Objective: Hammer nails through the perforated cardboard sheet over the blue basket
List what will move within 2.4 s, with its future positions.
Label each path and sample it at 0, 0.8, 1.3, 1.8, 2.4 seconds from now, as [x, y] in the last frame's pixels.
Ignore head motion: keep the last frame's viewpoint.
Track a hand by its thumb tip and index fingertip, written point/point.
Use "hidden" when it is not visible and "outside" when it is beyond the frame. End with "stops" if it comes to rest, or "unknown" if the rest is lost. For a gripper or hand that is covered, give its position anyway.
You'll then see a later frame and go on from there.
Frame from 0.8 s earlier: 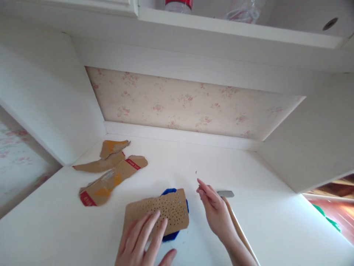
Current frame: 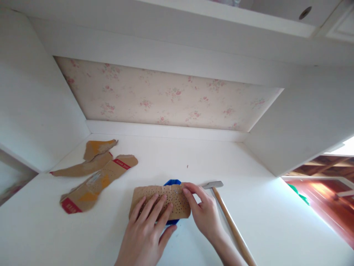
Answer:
hammer with wooden handle: [229, 219] [229, 219] [229, 219] [229, 219] [226, 211]
small metal nail: [183, 188] [184, 187] [183, 189] [188, 190] [174, 196]
left hand: [174, 224]/[173, 206] [171, 223]/[173, 205] [175, 218]/[173, 204] [186, 191]/[192, 189] [185, 190]/[188, 194]
right hand: [187, 191]/[182, 188] [187, 190]/[182, 187] [186, 192]/[182, 184] [189, 193]/[186, 180] [222, 215]/[224, 206]

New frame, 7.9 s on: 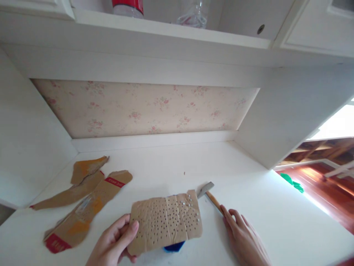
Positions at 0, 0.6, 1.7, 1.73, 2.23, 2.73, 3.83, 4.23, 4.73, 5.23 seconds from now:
perforated cardboard sheet: hidden [157, 172] [156, 173] [154, 175] [152, 175] [151, 177] stops
right hand: [230, 223]/[220, 207] [197, 183]/[194, 184] [176, 179]/[173, 173] [175, 180]/[172, 174] [171, 182]/[169, 175] [172, 181]/[168, 174] [166, 190]/[162, 180] [167, 190]/[166, 174] [167, 194]/[163, 178] [173, 180]/[168, 178]

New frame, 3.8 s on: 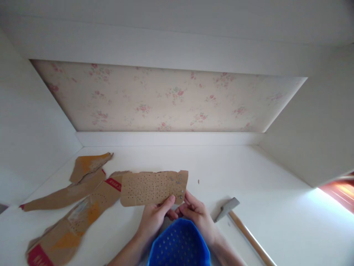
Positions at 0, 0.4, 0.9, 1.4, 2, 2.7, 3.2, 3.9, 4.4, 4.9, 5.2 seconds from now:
perforated cardboard sheet: [154, 188] [156, 186] [154, 188] [156, 185] [161, 185] [157, 188] [157, 195] [165, 179] [153, 177] [155, 177] [157, 177]
pair of metal nails: hidden hidden hidden hidden hidden hidden hidden [182, 200] [186, 191] [183, 189] [182, 191]
left hand: [174, 196]/[173, 217] [173, 195]/[173, 216] [175, 195]/[172, 218] [174, 194]/[175, 203] [175, 197]/[172, 215] [180, 198]/[178, 208] [179, 203]/[179, 199] [179, 201]/[177, 205] [173, 193]/[170, 194] [172, 194]/[170, 197] [172, 196]/[171, 199]
right hand: [178, 207]/[172, 191] [178, 206]/[177, 183] [178, 211]/[173, 188] [186, 192]/[178, 187] [183, 194]/[175, 201] [182, 197]/[184, 191] [181, 196]/[184, 202] [182, 199]/[185, 207] [188, 193]/[187, 200] [186, 198]/[176, 191] [185, 198]/[176, 194]

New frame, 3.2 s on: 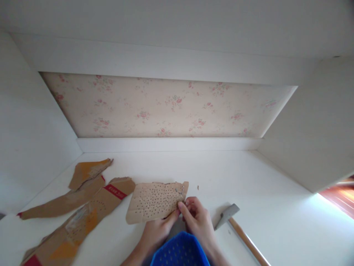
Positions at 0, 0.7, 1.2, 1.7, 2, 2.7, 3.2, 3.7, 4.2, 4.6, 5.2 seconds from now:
perforated cardboard sheet: [157, 202] [164, 185] [153, 183] [155, 183] [156, 183] [150, 196] [164, 194] [163, 193] [165, 194] [165, 194] [165, 190]
pair of metal nails: hidden [181, 207] [185, 197] [182, 195] [181, 197] hidden hidden hidden hidden hidden hidden
left hand: [179, 209]/[179, 206] [178, 208]/[176, 212] [172, 199]/[170, 200] [172, 200]/[170, 204] [172, 202]/[170, 205] [175, 207]/[172, 214] [174, 205]/[176, 205] [173, 203]/[174, 202] [172, 203]/[172, 201] [173, 206]/[172, 203] [173, 205]/[173, 207]
right hand: [181, 202]/[184, 208] [181, 205]/[184, 214] [187, 199]/[186, 206] [186, 205]/[176, 197] [184, 205]/[176, 200] [186, 202]/[181, 200] [186, 207]/[183, 199] [185, 204]/[180, 197] [183, 205]/[177, 203] [184, 206]/[177, 204] [183, 205]/[175, 205]

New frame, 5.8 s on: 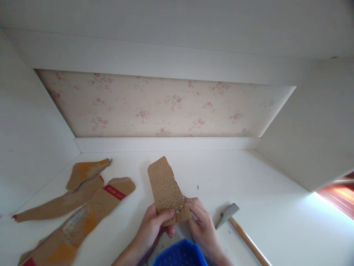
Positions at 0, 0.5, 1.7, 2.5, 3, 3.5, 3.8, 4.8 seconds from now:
perforated cardboard sheet: [167, 191] [159, 187] [147, 182] [149, 182] [153, 186] [167, 199] [164, 198] [156, 194]
pair of metal nails: hidden [189, 203] [182, 194] [182, 197] [186, 201] hidden hidden hidden
left hand: [177, 210]/[176, 211] [177, 204]/[178, 203] [168, 196]/[167, 201] [167, 197]/[167, 200] [169, 199]/[171, 202] [183, 217]/[182, 214] [181, 213]/[180, 213] [178, 206]/[179, 199]
right hand: [184, 211]/[178, 213] [194, 202]/[191, 201] [188, 201]/[185, 195] [183, 204]/[185, 193] [185, 202]/[181, 198] [187, 209]/[178, 202] [187, 207]/[178, 205] [188, 208]/[184, 200]

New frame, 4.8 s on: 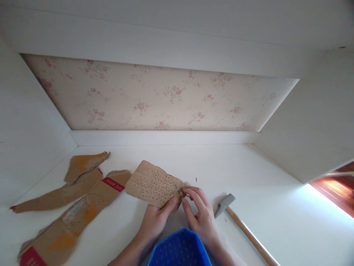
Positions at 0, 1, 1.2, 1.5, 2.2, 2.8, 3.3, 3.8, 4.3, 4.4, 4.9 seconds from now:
perforated cardboard sheet: [155, 185] [143, 184] [141, 184] [142, 184] [145, 184] [165, 192] [169, 197] [169, 198] [166, 196] stops
pair of metal nails: hidden [181, 183] [181, 183] [181, 183] [178, 190] hidden hidden hidden hidden hidden hidden
small metal nail: [184, 194] [182, 187] [176, 190] [178, 189] hidden hidden hidden hidden hidden hidden hidden
left hand: [177, 197]/[177, 190] [163, 190]/[161, 186] [161, 187]/[158, 183] [163, 188]/[160, 183] [165, 189]/[163, 183] [177, 201]/[179, 197] [180, 204]/[181, 196] [180, 203]/[180, 198] [178, 201]/[179, 199] [177, 201]/[179, 199] [176, 199]/[179, 205]
right hand: [186, 199]/[182, 191] [188, 194]/[184, 192] [182, 196]/[177, 194] [181, 199]/[176, 202] [184, 196]/[177, 189] [181, 203]/[175, 190] [184, 200]/[177, 193] [184, 201]/[177, 196] [185, 200]/[177, 201] [186, 199]/[177, 201] [185, 201]/[179, 208]

